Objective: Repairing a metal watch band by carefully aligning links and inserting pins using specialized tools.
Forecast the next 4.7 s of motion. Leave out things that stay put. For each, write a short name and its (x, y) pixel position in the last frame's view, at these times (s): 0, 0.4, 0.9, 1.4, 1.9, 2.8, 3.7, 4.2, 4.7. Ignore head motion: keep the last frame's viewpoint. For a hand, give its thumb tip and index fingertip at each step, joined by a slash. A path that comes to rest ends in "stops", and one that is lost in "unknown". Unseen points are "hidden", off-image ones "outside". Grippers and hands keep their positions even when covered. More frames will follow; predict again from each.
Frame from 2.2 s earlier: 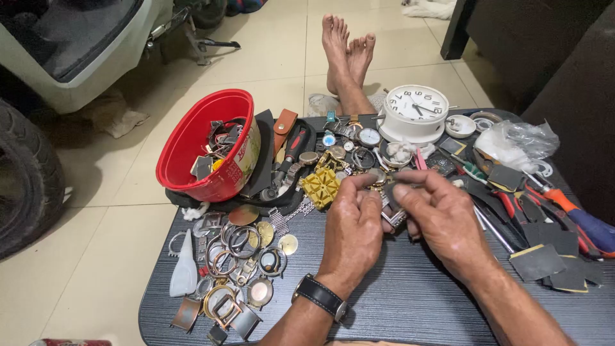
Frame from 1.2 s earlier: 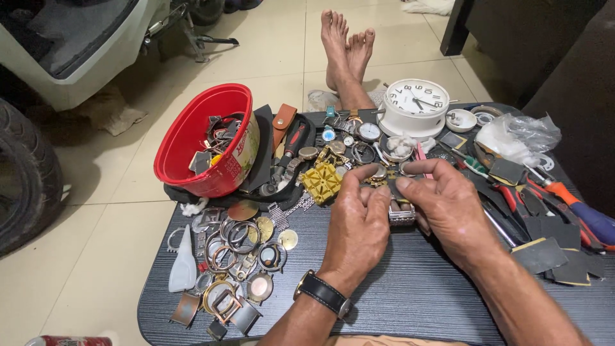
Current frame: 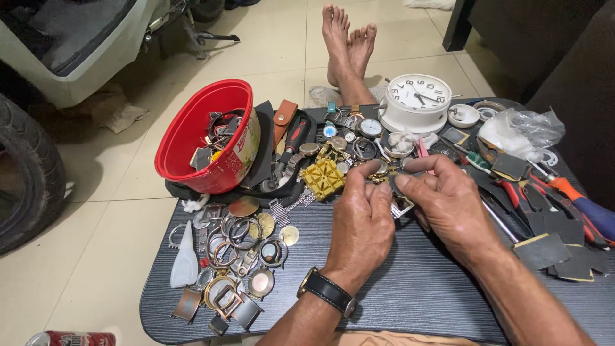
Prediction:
silver metal watch band: (400, 207) (397, 208) (395, 206) (393, 204) (388, 197) (391, 199) (393, 196) (403, 205) (394, 203)
small folded sandpaper piece: (397, 188) (397, 194) (401, 195) (395, 193) (396, 194) (405, 188) (408, 198) (406, 193) (402, 193)
left hand: (377, 186)/(373, 164) (382, 188)/(378, 168) (381, 187)/(376, 168) (374, 184)/(372, 165) (369, 183)/(371, 166) (371, 184)/(373, 169) (384, 185)/(367, 167) (389, 189)/(378, 164) (383, 190)/(384, 179)

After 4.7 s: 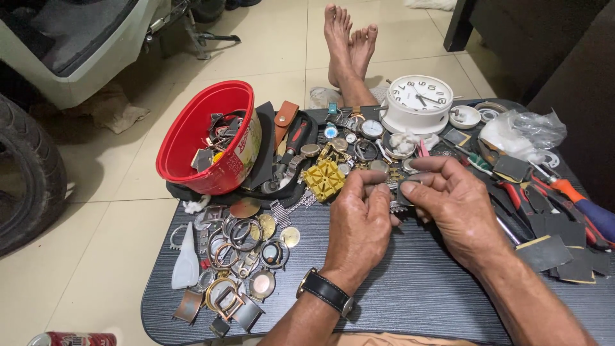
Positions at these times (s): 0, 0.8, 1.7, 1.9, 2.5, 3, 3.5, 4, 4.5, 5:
silver metal watch band: (396, 204) (389, 193) (401, 210) (400, 212) (394, 205) (397, 206) (394, 204) (398, 207) (398, 202) (394, 201)
left hand: (385, 191)/(386, 180) (377, 187)/(374, 168) (387, 193)/(383, 172) (386, 192)/(382, 172) (373, 192)/(373, 167) (375, 189)/(376, 168) (369, 185)/(371, 166) (375, 188)/(376, 166) (386, 189)/(381, 170) (383, 192)/(379, 169)
right hand: (409, 192)/(411, 166) (403, 190)/(400, 187) (409, 183)/(414, 172) (404, 188)/(409, 172) (399, 188)/(411, 166) (405, 181)/(415, 167) (397, 191)/(407, 170) (401, 182)/(408, 171) (408, 179)/(408, 172) (404, 194)/(410, 168)

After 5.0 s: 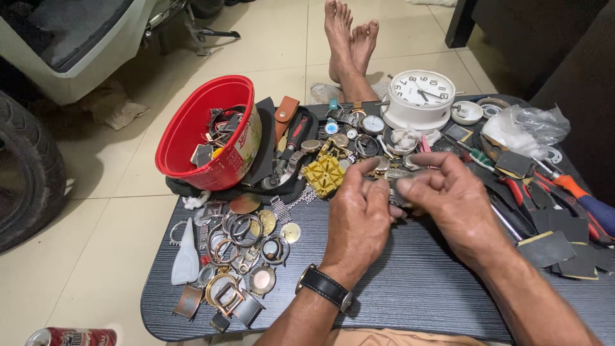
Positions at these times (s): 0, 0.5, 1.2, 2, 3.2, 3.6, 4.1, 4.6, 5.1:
silver metal watch band: (395, 195) (401, 197) (401, 203) (403, 195) (393, 183) (396, 184) (392, 174) (398, 184) (391, 177)
small folded sandpaper piece: (403, 194) (407, 187) (409, 188) (410, 181) (398, 189) (401, 186) (399, 184) (409, 183) (397, 187)
left hand: (384, 186)/(380, 163) (387, 186)/(382, 160) (392, 184)/(401, 174) (392, 186)/(389, 186) (378, 181)/(379, 166) (383, 183)/(388, 166) (383, 182)/(387, 168) (385, 184)/(388, 165) (383, 183)/(382, 163)
right hand: (405, 188)/(411, 161) (410, 177)/(414, 164) (412, 183)/(406, 165) (415, 175)/(414, 160) (399, 182)/(423, 157) (401, 180)/(421, 159) (409, 172)/(421, 158) (417, 170)/(423, 161) (400, 180)/(419, 162)

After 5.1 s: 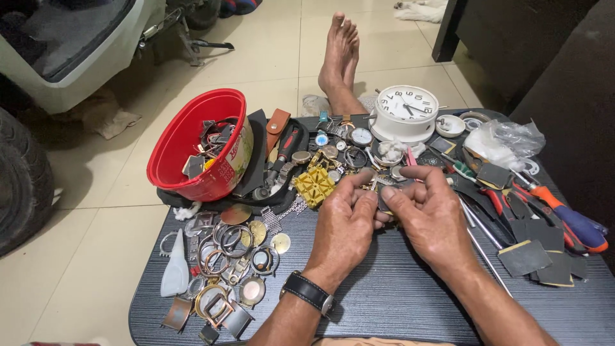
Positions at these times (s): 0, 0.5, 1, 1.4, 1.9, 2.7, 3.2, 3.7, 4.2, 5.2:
silver metal watch band: (378, 190) (385, 208) (386, 200) (395, 203) (386, 202) (381, 193) (388, 198) (390, 183) (389, 184) (384, 186)
small folded sandpaper piece: (383, 200) (385, 191) (394, 198) (401, 199) (396, 209) (392, 203) (393, 198) (390, 206) (387, 210) (384, 211)
left hand: (370, 196)/(369, 177) (369, 195)/(376, 179) (373, 199)/(374, 176) (380, 193)/(378, 192) (381, 201)/(382, 192) (372, 193)/(375, 186) (376, 192)/(378, 187) (373, 189)/(379, 185) (369, 189)/(374, 186) (366, 189)/(375, 191)
right hand: (387, 193)/(405, 176) (390, 185)/(406, 175) (394, 188)/(406, 176) (401, 184)/(403, 174) (397, 194)/(404, 180) (391, 193)/(402, 173) (395, 187)/(407, 173) (391, 193)/(400, 172) (382, 201)/(396, 173) (384, 200)/(403, 173)

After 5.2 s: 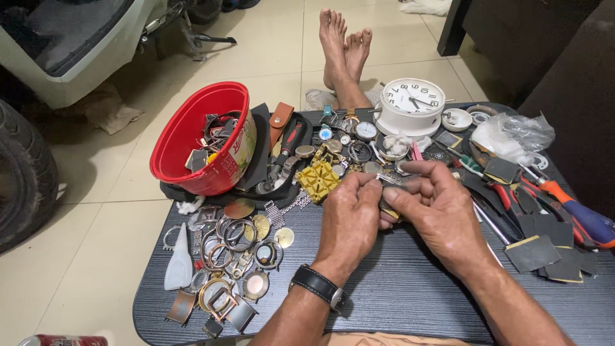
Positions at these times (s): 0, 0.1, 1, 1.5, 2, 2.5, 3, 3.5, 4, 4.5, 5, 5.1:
silver metal watch band: (389, 181) (388, 185) (393, 202) (399, 202) (398, 196) (384, 189) (387, 201) (385, 207) (381, 194) (386, 207) stops
small folded sandpaper piece: (389, 206) (394, 200) (402, 193) (400, 187) (411, 176) (397, 197) (393, 205) (391, 201) (392, 200) (397, 191) (394, 198) (389, 202)
left hand: (371, 184)/(380, 185) (373, 184)/(384, 186) (375, 187)/(389, 182) (380, 184)/(386, 181) (389, 188)/(385, 207) (374, 188)/(385, 185) (377, 181)/(386, 194) (371, 181)/(384, 203) (366, 182)/(383, 201) (382, 184)/(388, 201) (376, 188)/(388, 195) (366, 183)/(384, 195)
right hand: (390, 194)/(409, 167) (398, 185)/(412, 170) (400, 178)/(410, 167) (404, 177)/(411, 168) (422, 170)/(412, 174) (399, 187)/(397, 177) (390, 188)/(394, 185) (392, 186)/(397, 178) (392, 189)/(390, 178) (399, 183)/(397, 176) (392, 190)/(396, 175) (388, 196)/(394, 173)

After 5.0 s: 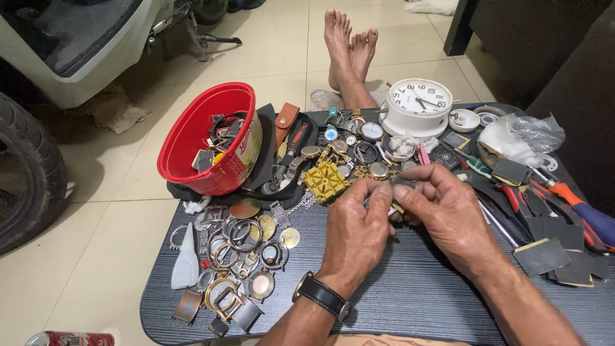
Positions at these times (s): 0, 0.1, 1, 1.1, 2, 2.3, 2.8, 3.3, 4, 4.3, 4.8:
silver metal watch band: (391, 209) (388, 207) (381, 186) (380, 185) (396, 202) (394, 203) (388, 196) (403, 209) (385, 191) (382, 193) (388, 197)
small folded sandpaper piece: (399, 200) (394, 204) (388, 206) (388, 205) (403, 191) (400, 191) (397, 202) (410, 198) (399, 209) (393, 209) hidden
left hand: (380, 190)/(393, 197) (371, 185)/(389, 197) (369, 189)/(376, 173) (364, 188)/(370, 169) (382, 195)/(386, 181) (380, 196)/(384, 182) (377, 195)/(379, 176) (391, 188)/(380, 172) (384, 197)/(383, 186) (380, 197)/(380, 189) (379, 194)/(383, 184)
right hand: (397, 192)/(401, 177) (393, 198)/(399, 174) (387, 197)/(398, 175) (387, 197)/(403, 173) (407, 182)/(415, 170) (405, 183)/(415, 171) (397, 194)/(407, 170) (414, 194)/(412, 168) (403, 204)/(400, 174) (398, 206)/(399, 175) (427, 150)/(436, 140)

